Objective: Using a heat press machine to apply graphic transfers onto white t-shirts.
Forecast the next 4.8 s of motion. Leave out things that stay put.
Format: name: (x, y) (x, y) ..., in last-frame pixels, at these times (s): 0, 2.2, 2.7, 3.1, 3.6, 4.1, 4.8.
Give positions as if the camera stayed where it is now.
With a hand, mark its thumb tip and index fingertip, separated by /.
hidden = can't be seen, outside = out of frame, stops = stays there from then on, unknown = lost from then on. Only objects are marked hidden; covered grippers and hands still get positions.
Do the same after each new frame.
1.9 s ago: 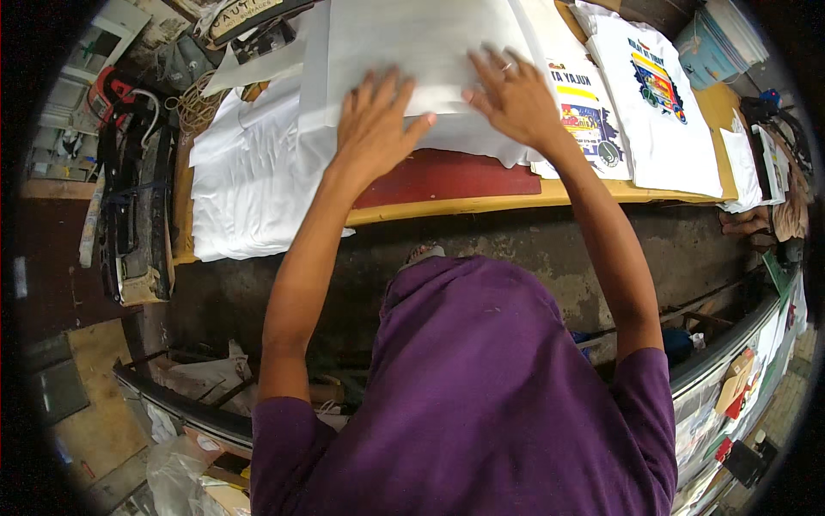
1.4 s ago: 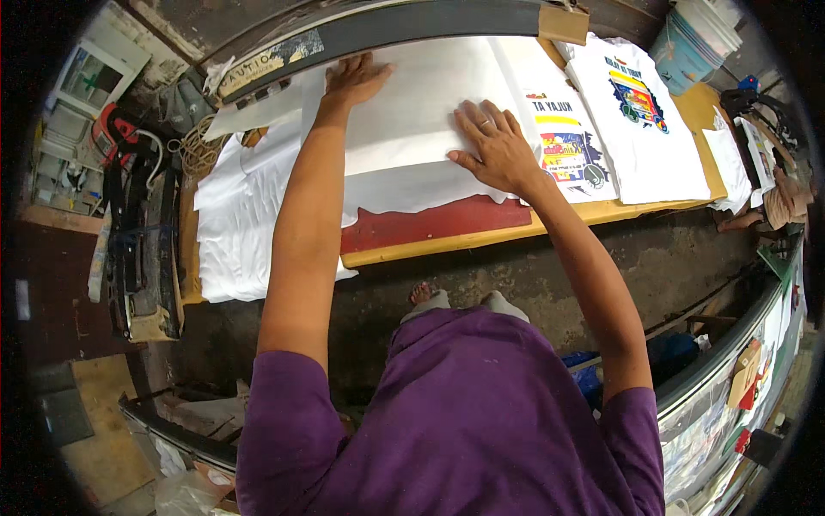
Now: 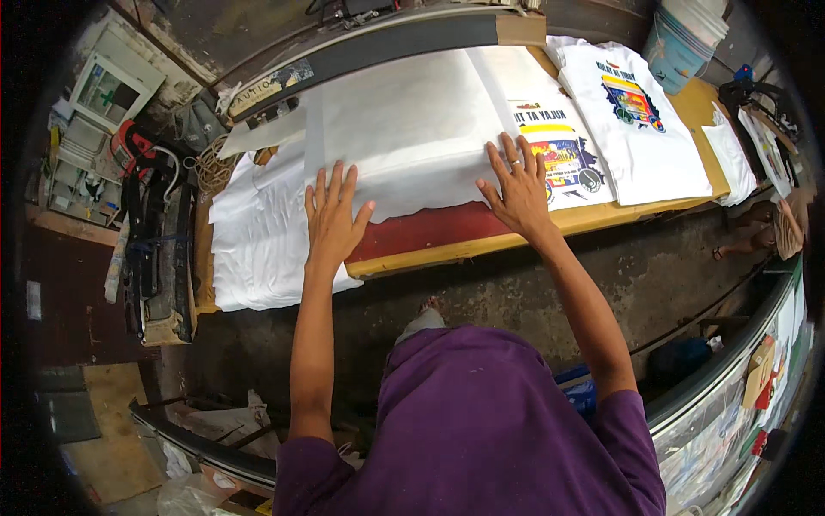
black and red heat press lid with handle: (387, 39) hidden hidden hidden (379, 87) stops
left hand: (369, 204)/(352, 169) (457, 194)/(440, 155) (455, 191)/(434, 154) (450, 191)/(432, 157) (376, 83)/(372, 50) (426, 83)/(415, 69) (414, 73)/(402, 71)

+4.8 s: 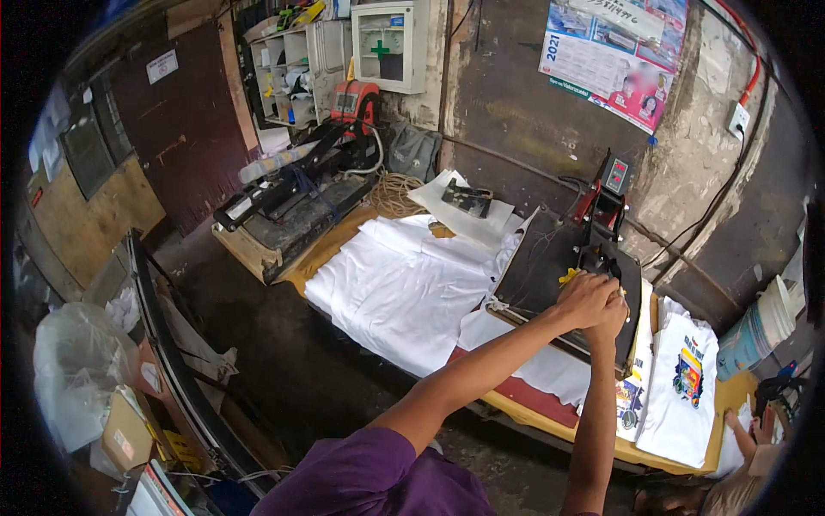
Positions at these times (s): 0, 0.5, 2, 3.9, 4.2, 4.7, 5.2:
black and red heat press lid with handle: (574, 277) (577, 280) (597, 318) (595, 312) (594, 322) (584, 310) (582, 308)
plain white t-shirt: (402, 290) (402, 290) (419, 285) (410, 281) (413, 284) (413, 292) (412, 285)
left hand: (616, 301)/(610, 293) (616, 305)/(614, 294) (400, 235)/(394, 233) (408, 257)/(415, 251) (408, 255)/(415, 253) (402, 293)/(410, 289) (395, 271)/(397, 265)
right hand: (589, 293)/(600, 292) (590, 297)/(602, 295) (618, 361)/(636, 338) (626, 354)/(638, 333) (621, 359)/(640, 337) (613, 341)/(627, 322) (609, 329)/(620, 322)

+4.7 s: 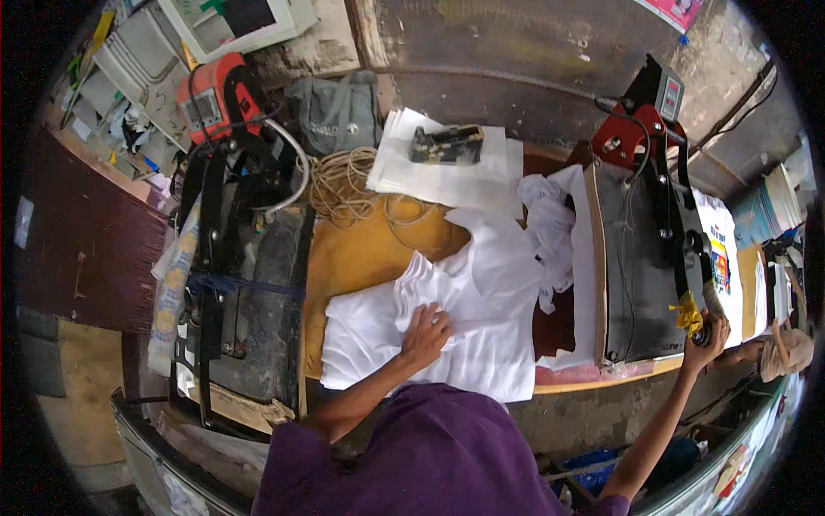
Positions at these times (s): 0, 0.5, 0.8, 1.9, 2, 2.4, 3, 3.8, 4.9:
plain white t-shirt: (445, 316) (440, 312) (444, 314) (436, 291) (435, 292) (431, 292) (431, 302) (423, 302) (421, 310)
left hand: (439, 335)/(446, 325) (411, 306)/(408, 297) (404, 307)/(404, 297) (440, 342)/(443, 323) (407, 336)/(400, 312) (354, 355)/(325, 340) (346, 362)/(325, 348) (428, 364)/(426, 341) (534, 387)/(533, 375)
right hand: (697, 324)/(713, 312) (696, 319)/(707, 315) (696, 320)/(708, 315) (700, 310)/(706, 314) (700, 310)/(707, 310) (667, 349)/(695, 344) (514, 385)/(525, 381) (596, 485)/(576, 476) (728, 419)/(734, 398)

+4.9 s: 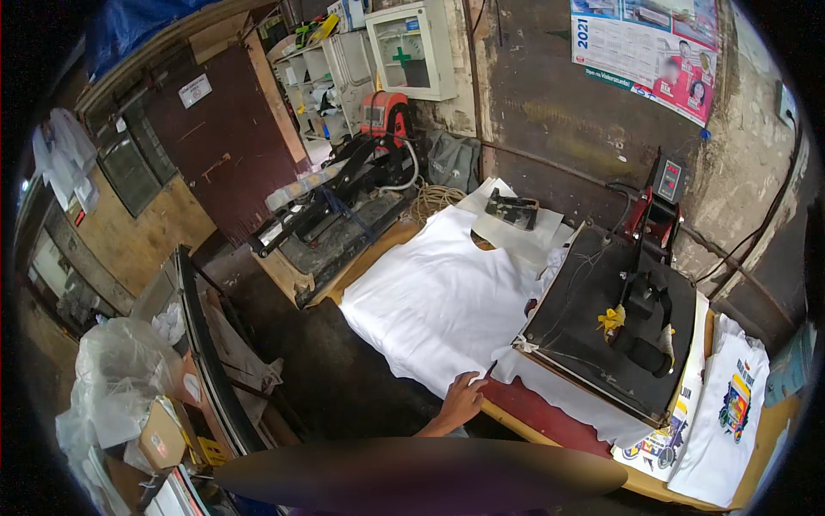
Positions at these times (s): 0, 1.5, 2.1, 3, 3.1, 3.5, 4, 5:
left hand: (479, 396)/(484, 383) (267, 483)/(258, 463) outside/(272, 473) (431, 398)/(447, 362) (432, 398)/(448, 361) (434, 405)/(450, 364) (435, 391)/(451, 362) (432, 399)/(450, 361)
right hand: (636, 447)/(646, 410) (642, 312)/(650, 333) (645, 315)/(650, 329) (645, 320)/(647, 332) (648, 321)/(648, 332) (650, 327)/(650, 337) (650, 322)/(650, 334) (649, 320)/(649, 331)

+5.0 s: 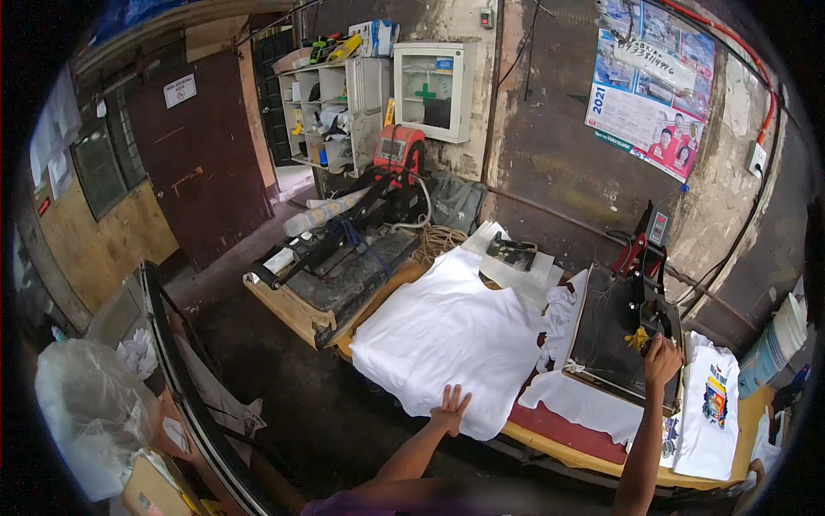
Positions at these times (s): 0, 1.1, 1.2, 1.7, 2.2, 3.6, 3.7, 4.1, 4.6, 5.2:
black and red heat press lid with handle: (625, 333) (641, 339) (640, 341) (639, 342) (639, 342) (629, 334) stops

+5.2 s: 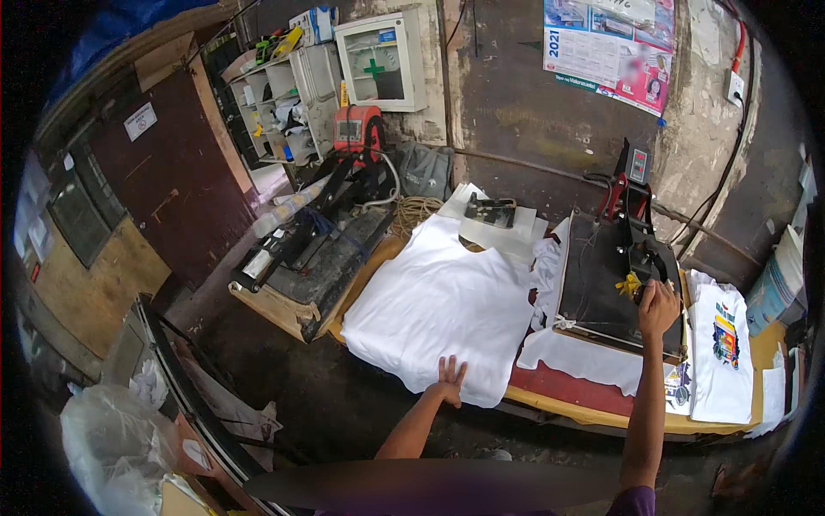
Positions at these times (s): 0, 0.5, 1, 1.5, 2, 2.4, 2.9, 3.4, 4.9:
black and red heat press lid with handle: (619, 281) (619, 281) (620, 282) (620, 280) (628, 287) stops

